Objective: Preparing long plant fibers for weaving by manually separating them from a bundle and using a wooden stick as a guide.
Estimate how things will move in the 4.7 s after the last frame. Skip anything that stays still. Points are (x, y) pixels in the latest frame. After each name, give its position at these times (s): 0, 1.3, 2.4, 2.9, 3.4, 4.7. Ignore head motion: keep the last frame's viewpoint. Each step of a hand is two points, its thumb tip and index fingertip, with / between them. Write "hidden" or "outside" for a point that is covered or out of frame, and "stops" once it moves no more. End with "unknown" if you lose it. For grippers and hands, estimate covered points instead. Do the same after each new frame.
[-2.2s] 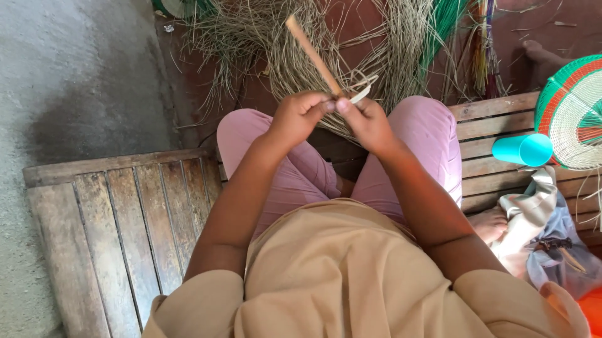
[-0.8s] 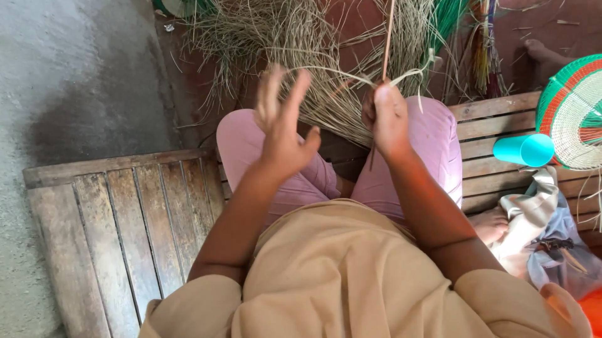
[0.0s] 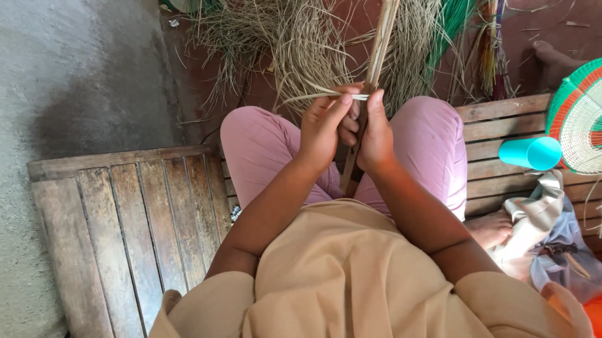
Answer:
flat wooden stick: (370, 89) (348, 88) (328, 93) (385, 130) (378, 84) (455, 140)
small bunch of pale fiber strips: (334, 94) (305, 87) (312, 81) (317, 104) (328, 73) (297, 94)
left hand: (346, 92)/(356, 90) (330, 85)/(326, 93) (317, 82)/(319, 91) (265, 63)/(272, 69) (359, 108)/(368, 89) (244, 66)/(249, 76)
right hand: (378, 94)/(350, 118) (341, 125)/(340, 121) (335, 106)/(335, 130) (387, 139)/(381, 164) (383, 89)/(369, 116) (428, 169)/(428, 178)

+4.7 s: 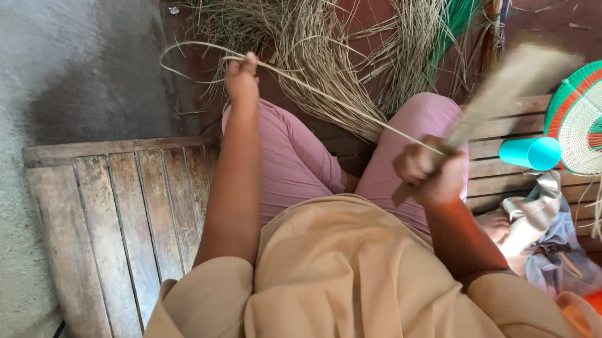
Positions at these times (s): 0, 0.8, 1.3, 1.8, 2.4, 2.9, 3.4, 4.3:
flat wooden stick: (461, 133) (371, 133) (353, 170) (477, 56) (370, 105) (355, 139) (384, 93) (351, 87)
small bunch of pale fiber strips: (301, 83) (358, 88) (341, 114) (420, 23) (342, 108) (290, 85) (297, 49) (359, 77)
left hand: (247, 52)/(251, 63) (350, 129)/(341, 131) (242, 27)/(283, 35) (304, 46)/(299, 31) (321, 106)/(341, 119) (225, 40)/(232, 12) outside/(202, 2) (335, 94)/(335, 83)
right hand: (432, 163)/(431, 172) (342, 90)/(331, 95) (366, 182)/(374, 181) (445, 76)/(448, 73) (364, 131)/(356, 124) (374, 152)/(360, 144) (395, 105)/(393, 79) (352, 98)/(347, 99)

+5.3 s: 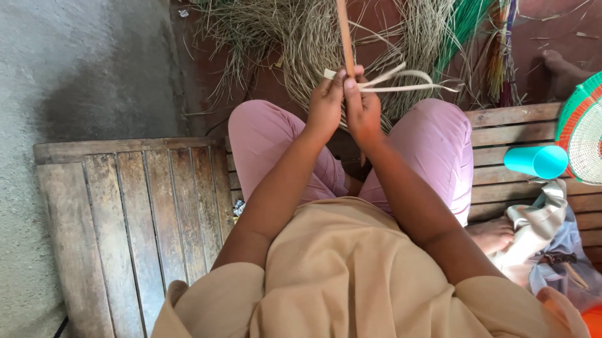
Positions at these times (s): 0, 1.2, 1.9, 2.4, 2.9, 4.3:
flat wooden stick: (351, 73) (372, 77) (365, 77) (350, 97) (395, 85) (350, 97)
small bunch of pale fiber strips: (381, 84) (366, 86) (354, 85) (338, 91) (337, 95) (333, 108)
left hand: (340, 69)/(360, 71) (350, 92)/(349, 75) (356, 86)/(356, 93) (328, 77)/(329, 82) (274, 72)/(300, 77) (269, 62)/(277, 68)
right hand: (347, 83)/(336, 82) (378, 85)/(356, 103) (369, 88)/(360, 115) (355, 105)/(351, 131) (407, 91)/(379, 122) (359, 105)/(355, 132)

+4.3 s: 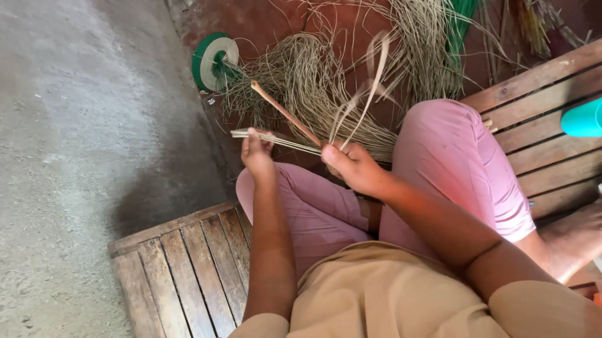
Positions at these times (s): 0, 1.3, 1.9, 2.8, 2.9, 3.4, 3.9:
flat wooden stick: (315, 140) (317, 128) (335, 108) (321, 118) (322, 121) (353, 103) (371, 89)
small bunch of pale fiber strips: (315, 150) (317, 141) (327, 123) (345, 121) (345, 123) (283, 135) (242, 132)
left hand: (252, 130)/(262, 132) (257, 123)/(265, 122) (300, 144)/(318, 123) (301, 111)/(311, 113) (290, 109)/(300, 111) (221, 142)/(224, 142) (209, 156)/(214, 148)
right hand: (326, 144)/(335, 169) (327, 135)/(330, 160) (341, 103)/(337, 136) (325, 127)/(327, 144) (326, 128)/(330, 149) (363, 105)/(351, 133) (378, 82)/(360, 113)

